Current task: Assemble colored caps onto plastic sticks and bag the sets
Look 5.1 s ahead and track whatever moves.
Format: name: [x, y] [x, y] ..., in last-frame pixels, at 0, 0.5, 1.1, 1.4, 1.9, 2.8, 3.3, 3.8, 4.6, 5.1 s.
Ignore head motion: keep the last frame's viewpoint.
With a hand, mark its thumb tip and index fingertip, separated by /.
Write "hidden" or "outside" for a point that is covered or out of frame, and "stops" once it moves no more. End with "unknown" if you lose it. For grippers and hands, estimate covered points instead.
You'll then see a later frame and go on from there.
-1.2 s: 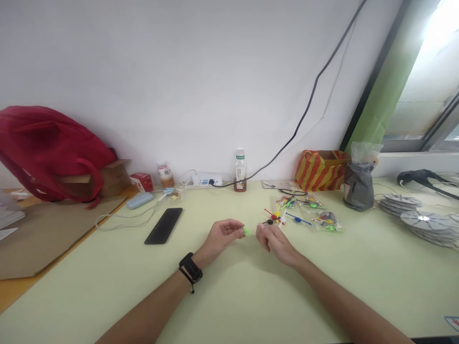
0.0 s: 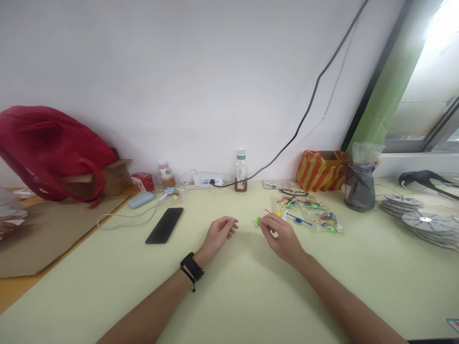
green plastic stick with round cap: [257, 222] [255, 229] [256, 228] [256, 228] [256, 228] [240, 241] stops
blue plastic stick with round cap: [298, 220] [298, 220] [299, 218] [297, 209] [288, 216] [248, 231] stops
white plastic stick with round cap: [284, 220] [284, 220] [284, 220] [284, 220] [283, 221] [252, 235] stops
yellow plastic stick with round cap: [278, 213] [278, 213] [278, 213] [278, 213] [278, 213] [239, 234] stops
red plastic stick with round cap: [274, 217] [274, 217] [274, 217] [274, 217] [274, 217] [246, 237] stops
black plastic stick with round cap: [270, 222] [270, 222] [270, 222] [270, 222] [270, 222] [253, 240] stops
small clear plastic bag: hidden hidden hidden hidden hidden hidden hidden [281, 190] [289, 175] [255, 197]
left hand: [236, 219]/[239, 224] [238, 221]/[239, 225] [238, 221]/[240, 227] [239, 222]/[240, 227] [242, 228]/[243, 228] [249, 248]/[250, 231] [248, 245]/[250, 230] [247, 243]/[249, 229] [234, 220]/[232, 210] [240, 225]/[239, 226]
right hand: [262, 227]/[255, 229] [263, 233]/[257, 237] [301, 220]/[300, 221] [298, 212]/[295, 209] [283, 216]/[286, 214] [254, 250]/[247, 234] [282, 200]/[280, 196] [279, 191]/[279, 191] [288, 168]/[289, 164] [256, 194]/[261, 188]

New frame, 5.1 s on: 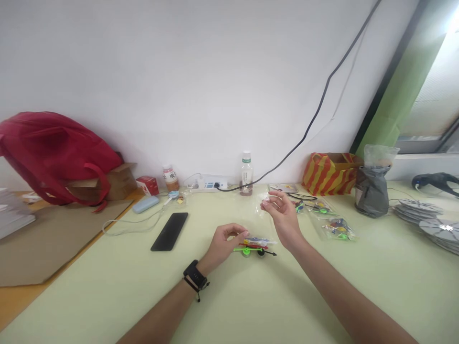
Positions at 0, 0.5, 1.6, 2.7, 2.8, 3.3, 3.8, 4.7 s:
small clear plastic bag: [264, 204] [245, 214] [244, 217] [247, 223] [247, 224] [243, 207] [249, 208] [247, 205]
left hand: [249, 233]/[247, 234] [233, 219]/[231, 223] [241, 225]/[241, 226] [244, 231]/[243, 225] [245, 231]/[243, 224] [250, 209]/[248, 212] [247, 211]/[247, 213] [236, 212]/[236, 211]
right hand: [266, 201]/[270, 194] [252, 224]/[256, 232] [249, 227]/[254, 235] [252, 232]/[251, 226] [253, 233]/[251, 224] [256, 199]/[250, 190] [258, 205]/[256, 205] [274, 188]/[263, 189]

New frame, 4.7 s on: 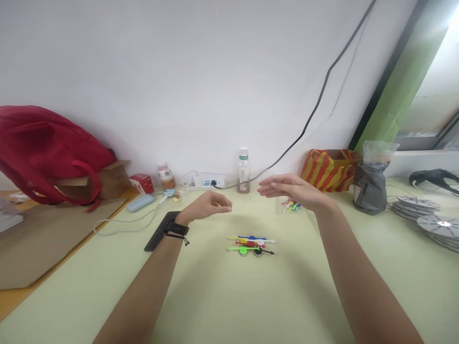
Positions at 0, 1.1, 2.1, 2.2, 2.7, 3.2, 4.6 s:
blue plastic stick with round cap: [252, 238] [252, 238] [252, 238] [252, 238] [252, 238] [252, 238] [267, 182]
small clear plastic bag: [243, 204] [238, 206] [237, 218] [237, 217] [239, 206] [231, 200] [237, 204]
left hand: [231, 210]/[232, 209] [222, 193]/[251, 198] [243, 231]/[258, 214] [239, 223]/[254, 208] [227, 203]/[247, 199] [228, 209]/[233, 192] [231, 211]/[240, 200]
right hand: [270, 185]/[260, 187] [264, 211]/[245, 204] [256, 230]/[240, 223] [257, 216]/[245, 210] [257, 198]/[254, 197] [259, 212]/[255, 211] [273, 186]/[271, 183]

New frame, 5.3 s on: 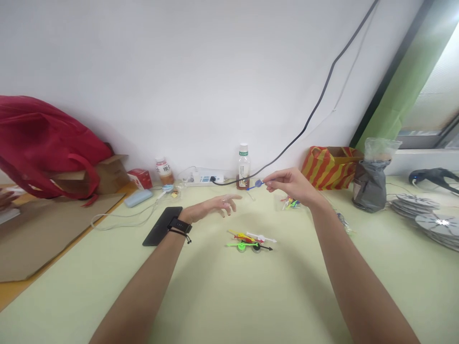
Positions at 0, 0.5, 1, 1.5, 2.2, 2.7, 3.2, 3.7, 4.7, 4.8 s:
blue plastic stick with round cap: [258, 183] [252, 196] [231, 217] [250, 205] [248, 210] [245, 207] [226, 205] [225, 210] [229, 216] [230, 216]
white plastic stick with round cap: [261, 238] [261, 238] [261, 238] [261, 238] [261, 238] [261, 238] [261, 238] [261, 238] [264, 184] [256, 192]
small clear plastic bag: [240, 204] [237, 207] [234, 211] [248, 199] [247, 203] [246, 202] [227, 202] [228, 207] [233, 211] [234, 211]
left hand: [231, 204]/[243, 200] [233, 205]/[247, 199] [237, 206]/[248, 200] [232, 208]/[227, 208] [241, 213]/[252, 194] [242, 215]/[255, 199] [223, 197]/[234, 192] [225, 199]/[238, 197] [227, 204]/[243, 203] [228, 204]/[244, 203]
right hand: [267, 184]/[264, 183] [260, 193]/[254, 195] [250, 200]/[249, 201] [263, 182]/[263, 185] [251, 190]/[251, 194] [255, 183]/[254, 188] [255, 223]/[252, 221] [255, 233]/[246, 230] [273, 183]/[271, 184] [268, 187]/[265, 187]

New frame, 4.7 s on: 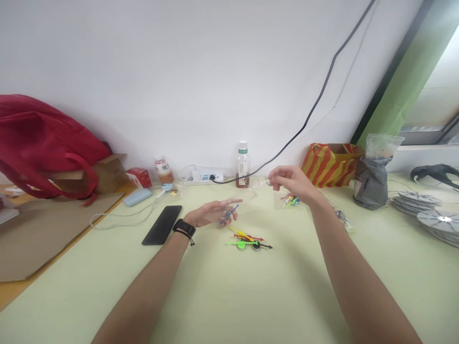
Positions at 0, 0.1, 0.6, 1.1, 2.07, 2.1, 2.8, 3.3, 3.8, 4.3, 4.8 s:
blue plastic stick with round cap: [227, 215] [228, 215] [232, 217] [232, 217] [224, 196] [225, 196] [232, 204] [235, 205] [235, 205] [231, 201] [234, 205]
white plastic stick with round cap: [263, 183] [254, 191] [243, 204] [237, 206] [224, 194] [224, 194] [231, 201] [234, 203] [234, 202] [231, 199] [236, 202]
yellow plastic stick with round cap: [242, 234] [242, 234] [242, 234] [242, 234] [243, 235] [242, 236] [248, 196] [253, 186] [255, 190] [239, 205] [240, 208]
red plastic stick with round cap: [248, 239] [248, 239] [248, 239] [248, 239] [248, 239] [248, 239] [248, 239] [248, 239] [248, 239] [248, 239] [249, 226]
small clear plastic bag: [232, 209] [233, 210] [236, 211] [235, 210] [229, 197] [229, 197] [236, 202] stops
left hand: [226, 203]/[242, 202] [227, 203]/[243, 202] [231, 205]/[248, 203] [227, 198]/[246, 202] [234, 198]/[230, 193] [235, 199]/[231, 193] [241, 208]/[238, 201] [245, 210]/[242, 201] [245, 210]/[242, 202] [241, 206]/[238, 196] [243, 210]/[242, 203]
right hand: [272, 181]/[270, 182] [267, 185]/[264, 185] [254, 197]/[250, 199] [250, 197]/[248, 197] [236, 233]/[236, 234] [236, 234]/[237, 235] [249, 189]/[246, 186] [255, 183]/[252, 183] [261, 185]/[258, 184] [255, 223]/[250, 222] [252, 228]/[244, 232]

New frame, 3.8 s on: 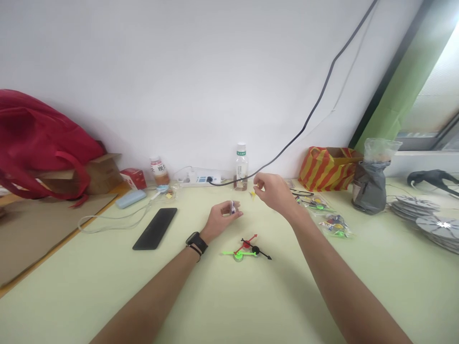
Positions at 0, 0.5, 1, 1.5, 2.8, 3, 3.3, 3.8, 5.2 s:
yellow plastic stick with round cap: [253, 193] [237, 209] [237, 212] [238, 215] [239, 211] [237, 213] [234, 216] [240, 214] [245, 219]
red plastic stick with round cap: [246, 245] [246, 245] [246, 231] [256, 212] [239, 208] [238, 211] [239, 211] [240, 211] [247, 214]
black plastic stick with round cap: [255, 249] [255, 249] [255, 249] [255, 249] [255, 249] [255, 249] [259, 241] [250, 190] [240, 210]
small clear plastic bag: [237, 205] [233, 206] [234, 207] [238, 210] [238, 208] [236, 209] [236, 210] [238, 210] [244, 212]
left hand: [242, 214]/[240, 206] [239, 209]/[236, 199] [241, 214]/[240, 206] [243, 219]/[241, 208] [242, 214]/[241, 209] [242, 216]/[240, 208] [244, 218]/[241, 213] stops
right hand: [259, 188]/[256, 187] [253, 227]/[247, 227] [249, 233]/[241, 237] [257, 210]/[249, 206] [253, 191]/[248, 191] [253, 228]/[249, 223] [255, 240]/[245, 239] [252, 182]/[251, 179] [243, 190]/[255, 203]

